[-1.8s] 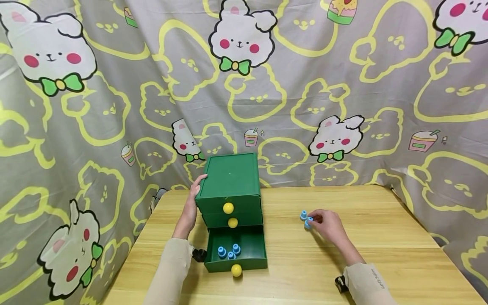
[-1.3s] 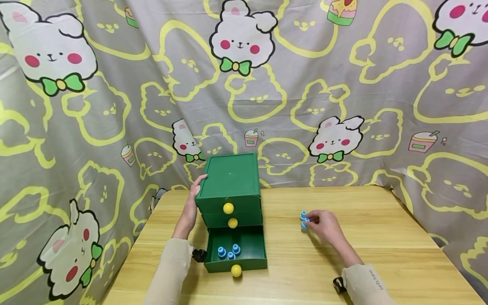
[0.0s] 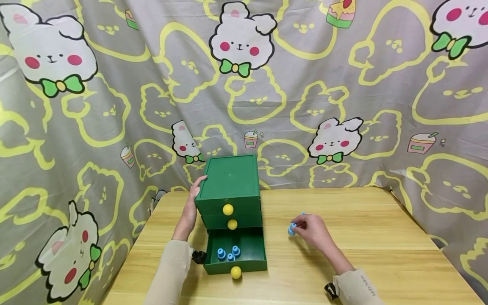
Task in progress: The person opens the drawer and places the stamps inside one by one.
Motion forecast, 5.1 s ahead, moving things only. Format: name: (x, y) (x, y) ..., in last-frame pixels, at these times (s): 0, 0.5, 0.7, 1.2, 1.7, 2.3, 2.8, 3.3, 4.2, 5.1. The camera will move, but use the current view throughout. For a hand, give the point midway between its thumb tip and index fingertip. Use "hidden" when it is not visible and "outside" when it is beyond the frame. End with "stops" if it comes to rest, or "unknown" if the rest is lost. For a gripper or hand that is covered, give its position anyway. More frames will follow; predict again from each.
small blue stamp: (292, 229) (285, 230) (283, 230) (279, 231) (276, 232) (271, 233) (268, 234) (265, 232) (252, 247) (247, 253)
right hand: (293, 229) (286, 230) (284, 230) (280, 230) (277, 231) (271, 233) (268, 235) (265, 232) (251, 247) (245, 255)

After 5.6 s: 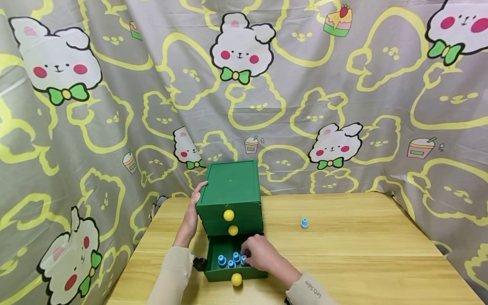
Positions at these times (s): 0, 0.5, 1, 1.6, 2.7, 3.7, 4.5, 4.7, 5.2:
small blue stamp: (304, 223) (304, 223) (304, 223) (304, 223) (304, 223) (302, 223) (297, 225) (296, 226) (288, 230)
right hand: (242, 262) (241, 262) (247, 253) (274, 232) (312, 223) (302, 223) (299, 225) (297, 227) (289, 231)

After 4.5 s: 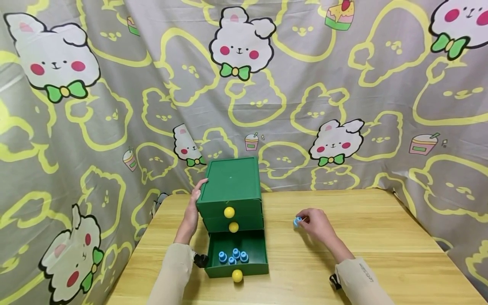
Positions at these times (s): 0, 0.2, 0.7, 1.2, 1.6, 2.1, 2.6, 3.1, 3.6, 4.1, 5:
small blue stamp: (297, 222) (296, 223) (289, 228) (275, 232) (264, 238) (255, 241) (251, 244) (249, 249) (249, 246) (247, 249) (246, 250)
right hand: (299, 222) (297, 224) (290, 229) (276, 233) (265, 238) (255, 242) (251, 247) (248, 250) (248, 248) (247, 249) (244, 251)

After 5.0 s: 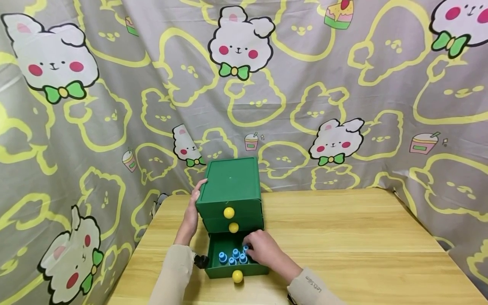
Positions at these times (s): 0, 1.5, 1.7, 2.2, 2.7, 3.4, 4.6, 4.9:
right hand: (244, 252) (239, 260) (236, 275) (235, 287) (232, 286) (232, 281) (234, 275) (233, 273)

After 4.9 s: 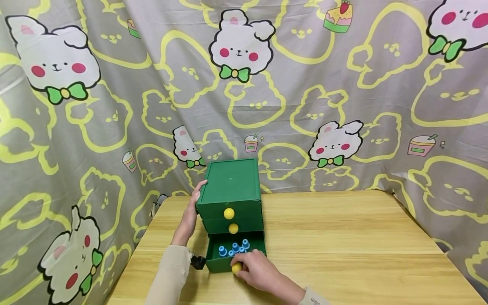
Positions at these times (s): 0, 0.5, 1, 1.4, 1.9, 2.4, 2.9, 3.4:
green drawer with yellow knob: (237, 255) (237, 250) (236, 245) (237, 243) stops
right hand: (233, 274) (234, 265) (233, 257) (234, 253) (234, 248) (234, 246) (234, 246) (239, 247)

